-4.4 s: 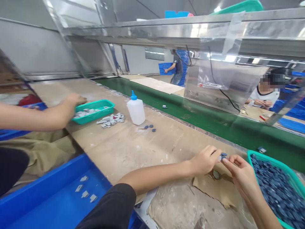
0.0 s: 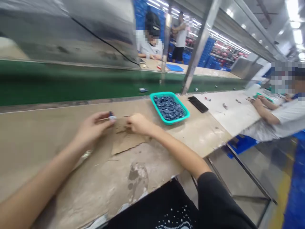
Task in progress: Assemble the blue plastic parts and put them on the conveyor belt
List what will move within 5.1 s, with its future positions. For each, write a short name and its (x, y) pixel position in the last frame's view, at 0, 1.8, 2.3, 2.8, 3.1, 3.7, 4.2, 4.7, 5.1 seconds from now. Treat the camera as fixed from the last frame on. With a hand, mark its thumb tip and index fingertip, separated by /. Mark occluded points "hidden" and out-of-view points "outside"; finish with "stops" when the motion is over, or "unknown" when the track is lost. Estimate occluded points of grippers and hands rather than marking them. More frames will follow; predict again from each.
blue and grey plastic assembly: (112, 117) (138, 86) (138, 86) (138, 86) (138, 86) (138, 86) hidden hidden hidden
blue and grey plastic assembly: hidden outside (35, 102) (71, 105) (88, 115) (106, 126) (106, 126) (100, 128) (99, 129)
small dark blue plastic cap: hidden hidden hidden (138, 107) (126, 121) (131, 131) (113, 124) (110, 126) (108, 125)
left hand: (118, 118)/(114, 113) (72, 92)/(61, 85) (21, 99)/(19, 92) (75, 107)/(73, 101) (97, 118)/(94, 111) (113, 129)/(111, 121) (112, 130)/(112, 122) (109, 131)/(108, 122) (108, 131)/(107, 123)

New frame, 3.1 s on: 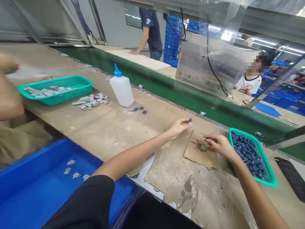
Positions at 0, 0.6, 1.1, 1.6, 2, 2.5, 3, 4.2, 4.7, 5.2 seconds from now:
blue and grey plastic assembly: (190, 122) (194, 134) (195, 135) (195, 135) (195, 136) (190, 133) (199, 127) (195, 126) (199, 110) (199, 110)
blue and grey plastic assembly: hidden (149, 93) (149, 93) (149, 93) (149, 93) (149, 93) (149, 93) (149, 93) (171, 104) (190, 113)
small dark blue plastic cap: (206, 139) (204, 148) (201, 137) (199, 137) (199, 136) (194, 132) (203, 128) (198, 127) hidden hidden
left hand: (193, 126)/(193, 121) (196, 139)/(197, 132) (195, 139)/(198, 134) (196, 140)/(199, 133) (195, 139)/(198, 134) (192, 137)/(194, 134) (198, 132)/(204, 124) (196, 130)/(199, 125) (191, 108)/(190, 105) (186, 113)/(189, 111)
right hand: (207, 139)/(203, 139) (208, 148)/(206, 148) (202, 137)/(211, 137) (199, 136)/(209, 137) (198, 136)/(209, 140) (193, 132)/(203, 138) (206, 129)/(194, 134) (227, 145)/(224, 141) unknown

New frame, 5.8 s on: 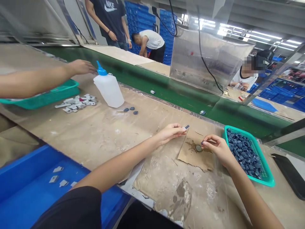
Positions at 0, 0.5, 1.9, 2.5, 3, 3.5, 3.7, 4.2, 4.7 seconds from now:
blue and grey plastic assembly: (185, 128) (184, 130) (186, 140) (193, 149) (210, 120) (205, 108) stops
blue and grey plastic assembly: (152, 92) (152, 92) (152, 92) (152, 92) (152, 92) (185, 105) (185, 104) (182, 127) (177, 132)
small dark blue plastic cap: (203, 144) (201, 147) (195, 139) (199, 149) (209, 120) hidden hidden hidden hidden
left hand: (186, 130)/(180, 130) (189, 134)/(184, 130) (194, 147)/(193, 139) (197, 153)/(200, 145) (210, 122)/(205, 118) (185, 105)/(182, 106) (184, 107)/(183, 102) (184, 132)/(182, 124) (182, 137)/(186, 130)
right hand: (202, 143)/(204, 142) (203, 148)/(199, 147) (196, 141)/(207, 138) (201, 149)/(194, 140) (224, 143)/(227, 133) (236, 147)/(230, 144) (237, 146)/(231, 142) (238, 140)/(235, 138) (203, 148)/(201, 148)

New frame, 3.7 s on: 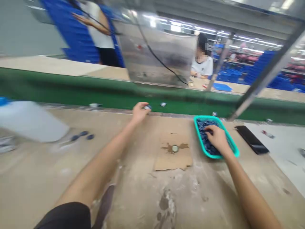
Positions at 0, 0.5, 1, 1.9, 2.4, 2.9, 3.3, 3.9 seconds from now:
blue and grey plastic assembly: (148, 108) (140, 140) (130, 152) (106, 171) (60, 200) (148, 179) (171, 114) (164, 121)
small dark blue plastic cap: hidden hidden (174, 148) (160, 146) (160, 151) (176, 167) (177, 111) hidden
left hand: (151, 111)/(148, 105) (153, 140)/(150, 132) (153, 145)/(156, 136) (157, 152)/(157, 147) (158, 157)/(161, 147) (175, 169)/(175, 162) (177, 115)/(176, 112) (151, 110)/(152, 108)
right hand: (208, 132)/(203, 129) (206, 126)/(204, 126) (178, 147)/(176, 149) (161, 146)/(172, 142) (161, 151)/(167, 146) (177, 168)/(178, 158) (207, 132)/(204, 126) (207, 136)/(205, 134)

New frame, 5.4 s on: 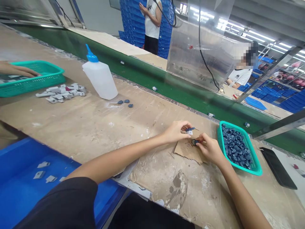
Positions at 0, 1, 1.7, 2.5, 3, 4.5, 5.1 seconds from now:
blue and grey plastic assembly: (190, 131) (196, 139) (193, 111) (206, 108) stops
blue and grey plastic assembly: (154, 88) (154, 88) (154, 88) (188, 101) (196, 126) (190, 134) (190, 137)
small dark blue plastic cap: (195, 142) (200, 141) (191, 113) hidden hidden hidden hidden
small dark blue plastic cap: hidden hidden hidden (230, 131) (214, 133) (200, 134) (194, 138)
left hand: (191, 137)/(193, 130) (197, 145)/(201, 138) (191, 116)/(194, 113) (184, 104)/(184, 102) (190, 131)/(186, 126) (192, 142)/(190, 133) (192, 143)/(192, 137)
right hand: (198, 143)/(200, 142) (203, 140)/(205, 138) (229, 135)/(227, 130) (230, 132)/(227, 129) (214, 135)/(215, 130) (201, 137)/(208, 135) (197, 140)/(205, 138)

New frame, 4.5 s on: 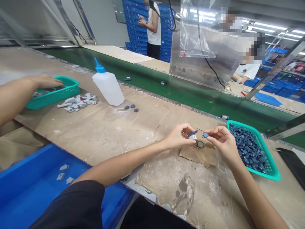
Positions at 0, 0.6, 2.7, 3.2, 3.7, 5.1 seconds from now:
blue and grey plastic assembly: (193, 135) (193, 138) (183, 105) hidden hidden hidden
blue and grey plastic assembly: (163, 83) (163, 83) (181, 99) (182, 122) (179, 123) (191, 132)
small dark blue plastic cap: (205, 135) (198, 140) hidden hidden hidden hidden
left hand: (197, 143)/(194, 134) (197, 144)/(196, 138) (183, 101)/(181, 97) (189, 125)/(189, 122) (179, 121)/(184, 117) (193, 137)/(195, 130)

